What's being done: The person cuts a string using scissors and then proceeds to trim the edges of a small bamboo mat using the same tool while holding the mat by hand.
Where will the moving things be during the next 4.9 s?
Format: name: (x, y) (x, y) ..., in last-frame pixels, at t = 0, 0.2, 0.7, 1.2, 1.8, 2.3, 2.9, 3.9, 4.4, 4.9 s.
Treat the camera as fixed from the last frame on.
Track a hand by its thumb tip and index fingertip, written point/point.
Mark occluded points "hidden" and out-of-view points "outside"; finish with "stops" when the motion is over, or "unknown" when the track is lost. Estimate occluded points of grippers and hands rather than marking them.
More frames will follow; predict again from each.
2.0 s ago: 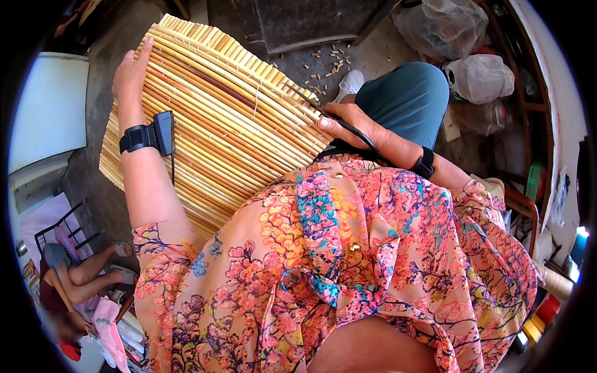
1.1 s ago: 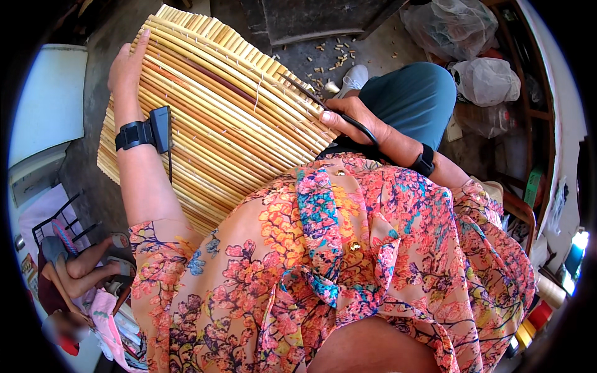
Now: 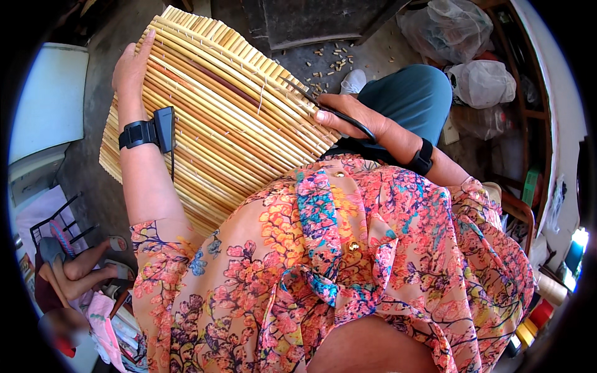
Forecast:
large black scissors: (325, 108) (323, 106) (322, 106) (312, 103) (318, 98) (317, 102) (306, 97) (307, 93) (303, 93) (300, 90)
right hand: (314, 116)/(321, 117) (310, 112)/(320, 112) (314, 110)/(318, 120) (300, 107)/(306, 113) (307, 104)/(310, 103) (307, 104)/(315, 116) (292, 101)/(299, 106) (292, 98)/(300, 100) (291, 95)/(301, 107) (291, 88)/(301, 105)

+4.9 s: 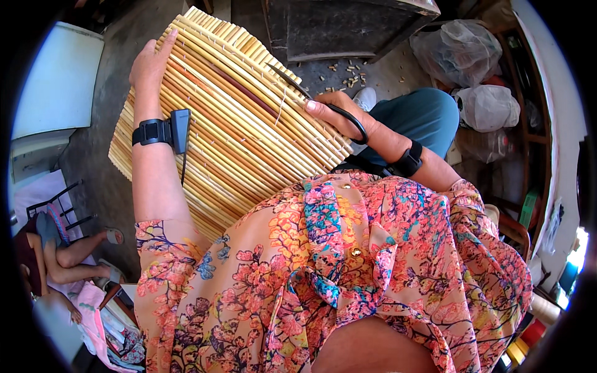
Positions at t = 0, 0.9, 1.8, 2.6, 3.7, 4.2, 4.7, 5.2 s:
large black scissors: (315, 103) (314, 99) (314, 96) (311, 93) (308, 90) (309, 91) (304, 87) (304, 88)
right hand: (308, 100)/(314, 118) (302, 99)/(306, 111) (300, 96)/(301, 106) (298, 95)/(301, 106) (295, 91)/(297, 98) (300, 88)/(303, 110) (289, 88)/(292, 101) (295, 86)/(298, 106)

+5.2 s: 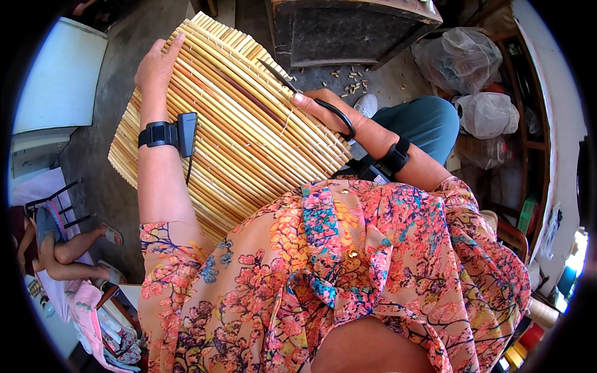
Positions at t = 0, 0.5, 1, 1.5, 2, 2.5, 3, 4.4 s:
large black scissors: (305, 96) (300, 91) (301, 93) (298, 88) (295, 88) (296, 84) (291, 82) (290, 80)
right hand: (296, 94)/(298, 113) (286, 92)/(288, 103) (291, 92)/(293, 108) (283, 89)/(286, 100) (286, 87)/(289, 102) (282, 86)/(283, 97) (276, 80)/(276, 98) (278, 78)/(275, 91)

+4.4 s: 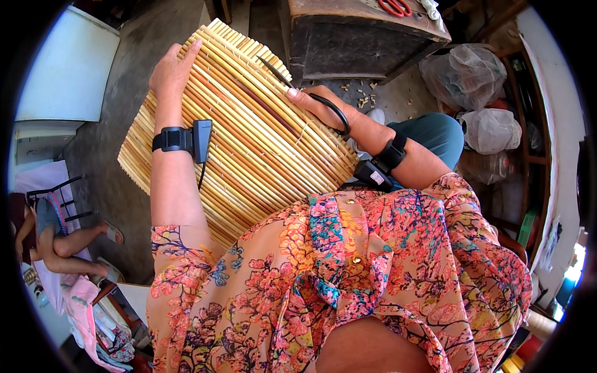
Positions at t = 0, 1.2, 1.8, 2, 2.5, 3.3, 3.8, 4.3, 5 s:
right hand: (290, 90)/(285, 103) (288, 90)/(293, 107) (289, 90)/(289, 111) (294, 92)/(288, 109) (291, 96)/(297, 98) (293, 88)/(298, 106) (285, 87)/(288, 101) stops

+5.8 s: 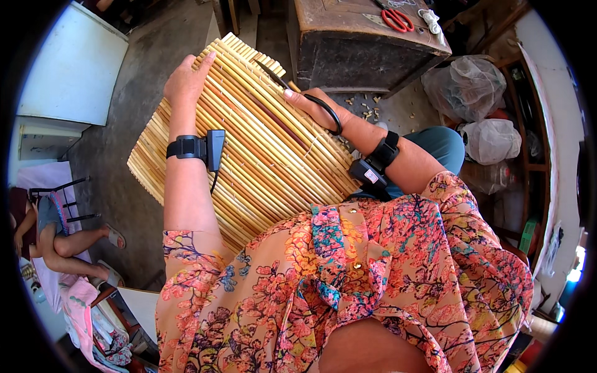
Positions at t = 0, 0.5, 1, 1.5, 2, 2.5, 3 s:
bamboo mat: (243, 142) (244, 142) (244, 142) (245, 142) (245, 142) (233, 145) (209, 90)
large black scissors: (296, 93) (293, 90) (294, 90) (290, 88) (312, 104) (348, 137) (345, 117)
left hand: (216, 53)/(195, 59) (217, 53)/(195, 58) (218, 53)/(195, 58) (217, 53)/(195, 58) (213, 54)/(197, 62) (188, 41)/(176, 57) outside/(153, 9)
right hand: (286, 92)/(284, 112) (280, 87)/(277, 107) (284, 87)/(280, 110) (279, 86)/(277, 105) (309, 104)/(301, 124) (339, 161)/(333, 151) (331, 141)/(333, 124)

